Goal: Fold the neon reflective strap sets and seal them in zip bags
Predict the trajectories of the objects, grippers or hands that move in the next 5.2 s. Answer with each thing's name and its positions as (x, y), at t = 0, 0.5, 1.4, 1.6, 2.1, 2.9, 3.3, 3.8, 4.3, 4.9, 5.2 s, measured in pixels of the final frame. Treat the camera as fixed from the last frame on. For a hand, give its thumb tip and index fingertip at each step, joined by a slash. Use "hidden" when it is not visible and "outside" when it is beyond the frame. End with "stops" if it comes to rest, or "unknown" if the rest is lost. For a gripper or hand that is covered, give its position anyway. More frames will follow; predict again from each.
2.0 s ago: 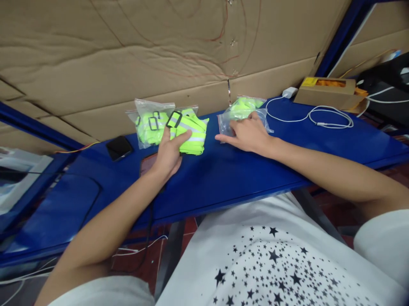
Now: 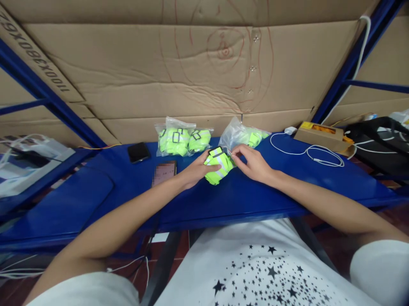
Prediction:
folded neon reflective strap set: (218, 165) (219, 169) (215, 160) (214, 158) (218, 161) (216, 157) (217, 160) (219, 151) (217, 159) (210, 148) (210, 147)
clear zip bag: (232, 138) (229, 136) (224, 140) (226, 141) (229, 135) (225, 127) (227, 132) (220, 120) (205, 133) stops
right hand: (233, 157)/(233, 158) (230, 161)/(228, 162) (232, 164)/(233, 164) (228, 169)/(230, 169) (232, 161)/(234, 162) (224, 158)/(220, 155) (222, 162)/(214, 160) (217, 160)/(217, 150) (218, 164)/(219, 160) (221, 160)/(226, 148) (219, 165)/(223, 142)

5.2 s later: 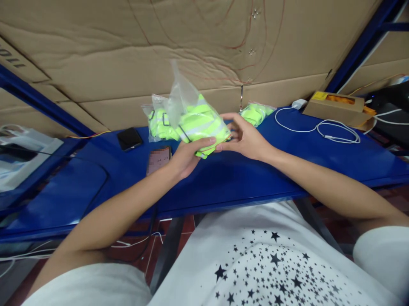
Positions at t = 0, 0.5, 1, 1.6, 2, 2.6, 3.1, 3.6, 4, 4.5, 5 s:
folded neon reflective strap set: (204, 128) (219, 143) (221, 140) (214, 145) (215, 158) (215, 165) (219, 170) (220, 174) (221, 174) (217, 172) (215, 169)
clear zip bag: (194, 113) (215, 139) (219, 139) (211, 148) (214, 161) (214, 166) (217, 166) (219, 170) (221, 170) (216, 166) (214, 164)
left hand: (219, 140)/(218, 132) (225, 146)/(237, 158) (230, 153)/(238, 162) (223, 146)/(217, 120) (225, 160)/(228, 133) (229, 167)/(230, 140) (224, 158)/(228, 136) (235, 167)/(233, 154) (231, 165)/(232, 140) (225, 154)/(225, 140) (225, 148)/(223, 137)
right hand: (216, 149)/(219, 121) (219, 139)/(224, 133) (220, 142)/(233, 134) (223, 155)/(219, 117) (219, 166)/(211, 148) (215, 177)/(212, 163) (224, 154)/(227, 154) (218, 138)/(219, 138) (244, 164)/(226, 142) (237, 157)/(243, 161) (239, 153)/(236, 148)

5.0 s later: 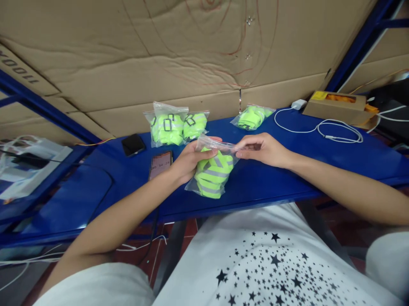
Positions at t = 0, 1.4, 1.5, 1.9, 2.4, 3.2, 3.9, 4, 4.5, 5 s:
folded neon reflective strap set: (213, 173) (218, 175) (219, 176) (222, 179) (224, 185) (223, 193) (223, 193) (222, 191) (222, 193) (222, 195)
clear zip bag: (212, 168) (218, 171) (219, 172) (221, 175) (223, 180) (222, 189) (222, 189) (221, 188) (221, 189) (221, 192)
left hand: (222, 152)/(221, 141) (209, 139)/(220, 136) (210, 141)/(221, 137) (219, 149)/(228, 142) (233, 178)/(235, 149) (235, 185)/(239, 152) (231, 163)/(233, 159) (225, 155)/(228, 164) (227, 157)/(226, 159) (227, 159)/(227, 161)
right hand: (236, 156)/(234, 151) (238, 154)/(243, 153) (237, 155)/(242, 155) (237, 159)/(241, 158) (235, 163)/(238, 163) (233, 169)/(239, 170) (236, 169)/(239, 169) (235, 169)/(237, 169) (233, 167)/(234, 168) (228, 166)/(231, 167)

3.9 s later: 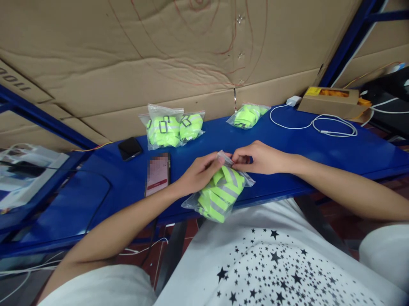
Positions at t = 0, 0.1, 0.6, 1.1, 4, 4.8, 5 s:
folded neon reflective strap set: (220, 192) (220, 190) (220, 192) (219, 195) (209, 165) (222, 152) (223, 152)
clear zip bag: (219, 189) (219, 187) (218, 189) (218, 192) (209, 163) (221, 150) (222, 150)
left hand: (227, 162)/(229, 158) (221, 155)/(224, 163) (223, 157)/(222, 159) (223, 159)/(223, 160) (204, 146)/(206, 154) (215, 134)/(217, 140) (218, 135)/(220, 141)
right hand: (233, 168)/(236, 168) (232, 168)/(234, 168) (229, 167)/(231, 167) (224, 166)/(227, 166) (334, 184)/(314, 177) (241, 142)/(241, 145) (244, 143)/(243, 145)

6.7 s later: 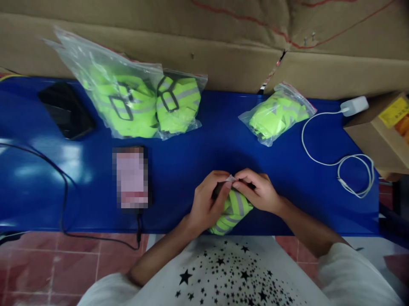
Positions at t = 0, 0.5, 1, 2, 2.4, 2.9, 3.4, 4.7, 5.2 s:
folded neon reflective strap set: (232, 208) (227, 198) (214, 107) (215, 102) stops
clear zip bag: (232, 204) (228, 198) (215, 102) (220, 103) stops
rolled neon reflective strap set: (277, 116) (277, 116) (277, 116) (270, 142) (215, 166) (223, 134) (219, 149) (225, 130) (286, 141)
clear zip bag: (278, 114) (278, 114) (278, 114) (274, 144) (211, 167) (224, 139) (216, 152) (213, 136) (272, 147)
left hand: (227, 184)/(232, 181) (234, 210)/(217, 173) (216, 93)/(178, 35) (216, 136)/(214, 142) (200, 154)/(200, 163) (208, 157)/(199, 165) (215, 165)/(208, 176) (104, 155)/(105, 175) (130, 105)/(145, 150)
right hand: (233, 183)/(233, 182) (264, 174)/(252, 175) (251, 154)/(251, 138) (286, 169)/(285, 149) (225, 182)/(223, 161) (208, 141)/(216, 146) (195, 151)/(208, 155) (221, 118)/(223, 135) unknown

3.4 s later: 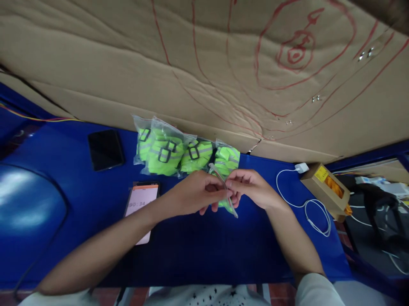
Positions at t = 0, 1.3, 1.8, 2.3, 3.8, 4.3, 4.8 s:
folded neon reflective strap set: (227, 160) (227, 160) (227, 160) (227, 160) (227, 160) (223, 176) (223, 182)
clear zip bag: (227, 158) (227, 158) (227, 158) (227, 158) (227, 158) (224, 172) (223, 176)
rolled neon reflective strap set: (222, 190) (226, 176) (268, 187) (263, 177) stops
clear zip bag: (223, 190) (222, 178) (261, 188) (351, 191) (298, 188) stops
left hand: (233, 194)/(225, 204) (208, 180)/(194, 190) (209, 161)/(205, 181) (219, 167)/(212, 186) (209, 184)/(212, 182) (144, 161)/(144, 164) (182, 173)/(181, 168)
right hand: (225, 184)/(227, 189) (235, 169)/(231, 178) (308, 173)/(313, 178) outside (226, 175)/(235, 162) (229, 180)/(238, 166) (228, 182)/(236, 166)

